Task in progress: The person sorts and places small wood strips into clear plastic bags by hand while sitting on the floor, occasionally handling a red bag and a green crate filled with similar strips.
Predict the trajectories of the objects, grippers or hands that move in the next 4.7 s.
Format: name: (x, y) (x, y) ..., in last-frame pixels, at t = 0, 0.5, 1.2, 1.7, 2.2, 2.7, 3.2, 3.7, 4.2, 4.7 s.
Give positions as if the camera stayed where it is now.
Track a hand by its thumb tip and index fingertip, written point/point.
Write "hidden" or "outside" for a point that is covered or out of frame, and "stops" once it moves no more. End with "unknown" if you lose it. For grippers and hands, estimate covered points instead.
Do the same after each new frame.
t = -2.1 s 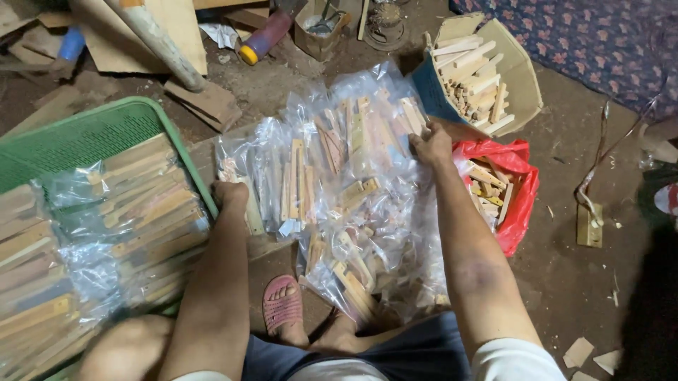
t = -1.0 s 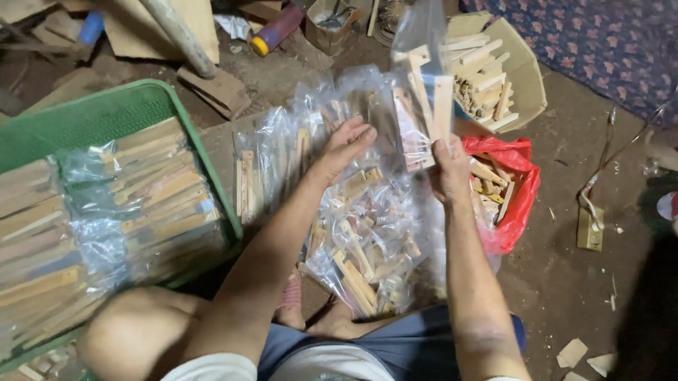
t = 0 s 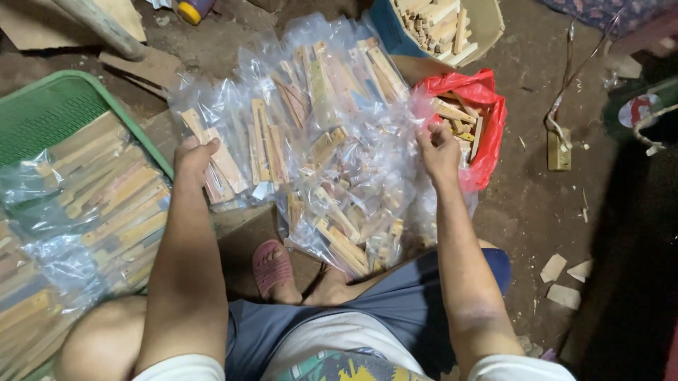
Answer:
clear bag of pale and pink wood strips: (210, 148) (215, 153) (224, 160) stops
clear bag of pale and yellow wood strips: hidden (393, 209) (400, 212) (426, 164) (422, 151) (415, 127) (418, 130) (425, 123) (428, 118) (413, 133)
tan wood strip: hidden hidden hidden hidden hidden hidden hidden (458, 111) (489, 108) (477, 105)
left hand: (221, 138)/(199, 138) (217, 152)/(193, 152) (409, 175)/(392, 177) (428, 130)/(424, 134) (418, 110)/(416, 104) (423, 103)/(413, 91) (408, 81)/(408, 89) (434, 83)/(425, 91) (434, 84)/(431, 88) (427, 86)/(421, 94)
right hand: (417, 132)/(429, 127) (394, 189)/(412, 180) (417, 198)/(416, 195) (486, 144)/(481, 149) (477, 124)/(474, 130) (453, 110)/(448, 100) (464, 120)/(478, 127) (452, 135)/(461, 135) (530, 117)/(530, 115) (499, 100)/(503, 95)

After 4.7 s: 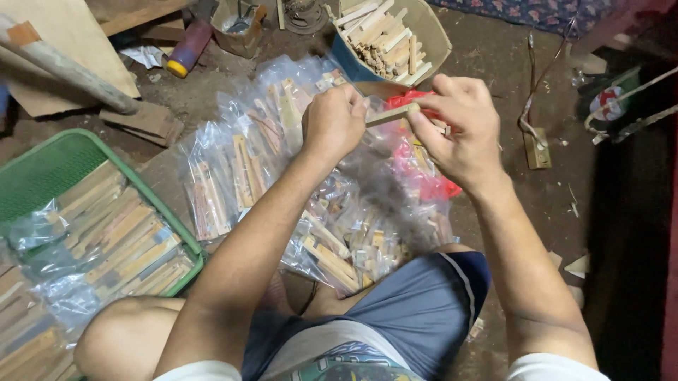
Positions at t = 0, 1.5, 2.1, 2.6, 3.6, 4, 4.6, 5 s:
clear bag of pale and yellow wood strips: (371, 148) (375, 129) (388, 133) (378, 137) (354, 142) (349, 132) (369, 147) (371, 149)
yellow wood strip: hidden hidden (434, 145) (461, 115) hidden hidden hidden hidden
left hand: (365, 105)/(363, 112) (363, 108)/(365, 114) (370, 111)/(372, 116) (370, 111)/(368, 120) (355, 158)/(332, 118) (356, 138)/(340, 122) (361, 118)/(362, 124) (356, 129)/(355, 131)
right hand: (409, 108)/(410, 104) (398, 120)/(401, 116) (460, 134)/(460, 134) (513, 114)/(528, 96) (366, 124)/(364, 119) (384, 126)/(384, 124) (381, 158)/(393, 121) (374, 166)/(383, 165)

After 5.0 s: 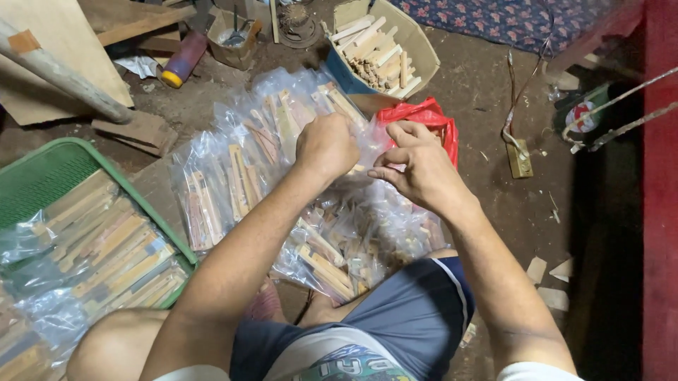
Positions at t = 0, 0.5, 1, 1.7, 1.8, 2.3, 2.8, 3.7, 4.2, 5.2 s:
clear bag of pale and yellow wood strips: (367, 157) (360, 113) (353, 106) (353, 123) (353, 124) (358, 104) (357, 98) (351, 127) (353, 118) (306, 176)
pale wood strip: hidden hidden (408, 67) (371, 90) (368, 89) hidden hidden hidden hidden hidden
pale wood strip: hidden hidden hidden hidden hidden hidden (393, 95) (377, 96) hidden hidden
left hand: (351, 138)/(350, 141) (344, 79)/(347, 90) (343, 69)/(345, 79) (355, 79)/(358, 85) (354, 79)/(356, 85) (345, 72)/(348, 76) (345, 67)/(348, 73) (357, 77)/(358, 84) (354, 74)/(356, 76) (324, 196)/(316, 177)
right hand: (370, 172)/(379, 171) (415, 73)/(421, 73) (416, 72)/(422, 75) (371, 105)/(372, 97) (370, 113)/(363, 97) (409, 88)/(414, 80) (390, 91)/(393, 91) (400, 102)/(398, 103) (369, 117)/(368, 108) (342, 119)/(330, 94)

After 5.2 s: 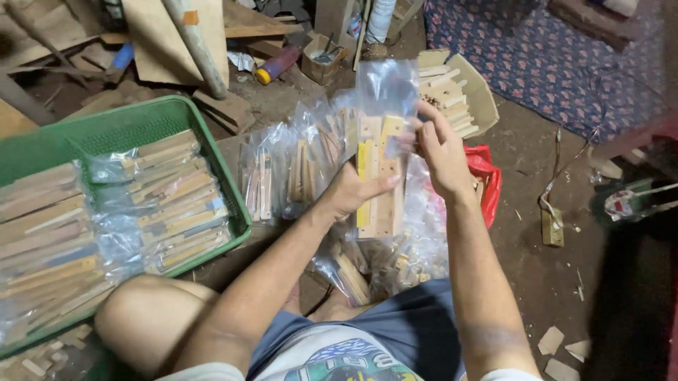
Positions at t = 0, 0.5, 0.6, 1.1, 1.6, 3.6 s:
clear bag of pale and yellow wood strips: (381, 164) (354, 164) (350, 171) (265, 194) (131, 225) (42, 205)
yellow wood strip: (364, 185) (337, 186) (332, 193) (267, 211) (130, 237) (52, 208)
left hand: (395, 181)/(388, 168) (363, 144)/(355, 135) (354, 137)/(350, 123) (195, 160)/(209, 157) (26, 238)/(46, 229) outside
right hand: (427, 123)/(418, 106) (344, 222)/(350, 199) (341, 227)/(347, 209) (310, 198)/(307, 196) (170, 219)/(180, 211) (97, 186)/(101, 172)

